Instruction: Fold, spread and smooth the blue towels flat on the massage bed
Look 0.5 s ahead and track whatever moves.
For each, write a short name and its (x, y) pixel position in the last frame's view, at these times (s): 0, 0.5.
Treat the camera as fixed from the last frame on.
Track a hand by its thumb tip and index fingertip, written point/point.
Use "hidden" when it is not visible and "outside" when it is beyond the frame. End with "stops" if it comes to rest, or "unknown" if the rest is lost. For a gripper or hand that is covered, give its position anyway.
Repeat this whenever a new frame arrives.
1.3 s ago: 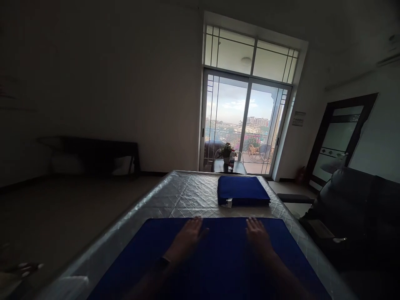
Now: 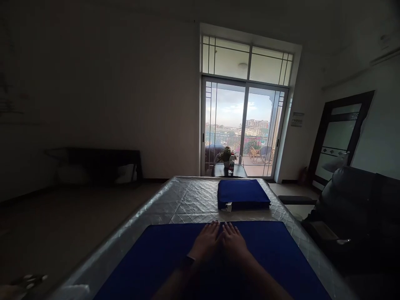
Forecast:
left hand: (221, 235)/(219, 225) (165, 234)/(163, 225)
right hand: (224, 236)/(224, 226) (268, 232)/(266, 225)

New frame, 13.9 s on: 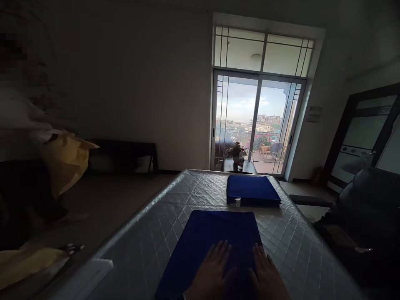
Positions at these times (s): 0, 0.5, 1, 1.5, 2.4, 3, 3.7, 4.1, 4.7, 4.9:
left hand: (233, 271)/(232, 247) (187, 269)/(185, 250) (193, 255)/(185, 240) (251, 245)/(247, 230) (195, 236)/(186, 226) (213, 233)/(204, 221) (223, 219)/(217, 212) (207, 217)/(199, 210) (204, 218)/(196, 210) (203, 218)/(196, 210)
right hand: (248, 268)/(251, 250) (247, 268)/(252, 250) (246, 241)/(251, 229) (249, 245)/(250, 231) (244, 223)/(247, 214) stops

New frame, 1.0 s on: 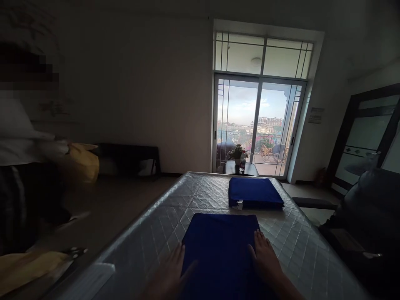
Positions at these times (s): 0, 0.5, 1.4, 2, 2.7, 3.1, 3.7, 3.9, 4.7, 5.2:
left hand: (195, 258)/(188, 242) (254, 248)/(250, 233) (197, 239)/(188, 228) (216, 236)/(207, 223) (225, 222)/(219, 214) (209, 219)/(201, 212) (207, 220)/(199, 212) (206, 220)/(198, 212) (206, 219)/(197, 212) (253, 223)/(248, 216)
right hand: (249, 244)/(254, 232) (252, 248)/(253, 234) (247, 226)/(250, 217) (247, 225)/(250, 216) (249, 225)/(251, 216) (248, 225)/(250, 216) (248, 225)/(251, 216) (247, 225)/(250, 216) stops

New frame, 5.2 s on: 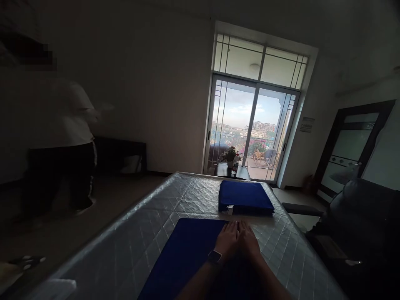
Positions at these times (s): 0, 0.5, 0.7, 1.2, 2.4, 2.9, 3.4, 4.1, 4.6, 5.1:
blue towel: (206, 256) (206, 259) (206, 259) (205, 258) (209, 258) (206, 259) (205, 260) stops
left hand: (243, 230)/(238, 223) (195, 226)/(190, 218) (193, 226)/(186, 218) (192, 226)/(187, 218) (204, 232)/(203, 221) (192, 229)/(185, 220) (192, 230)/(186, 220) (230, 258)/(227, 240) (183, 256)/(177, 238) unknown
right hand: (238, 233)/(238, 222) (238, 230)/(240, 221) (238, 230)/(240, 221) (235, 232)/(240, 223) (238, 233)/(240, 223) (237, 233)/(240, 223) (236, 246)/(241, 233) (238, 248)/(241, 235) (239, 248)/(242, 235) (237, 280)/(241, 260)

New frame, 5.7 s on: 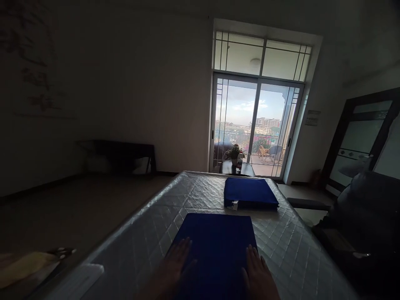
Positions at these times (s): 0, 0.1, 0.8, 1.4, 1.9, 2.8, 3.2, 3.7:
left hand: (195, 262)/(193, 242) (188, 264)/(185, 244) (184, 266)/(180, 246) (245, 239)/(240, 228) unknown
right hand: (242, 269)/(246, 251) (242, 269)/(246, 250) (241, 242)/(245, 230) (244, 245)/(243, 232) (242, 243)/(245, 231) (241, 225)/(244, 216) stops

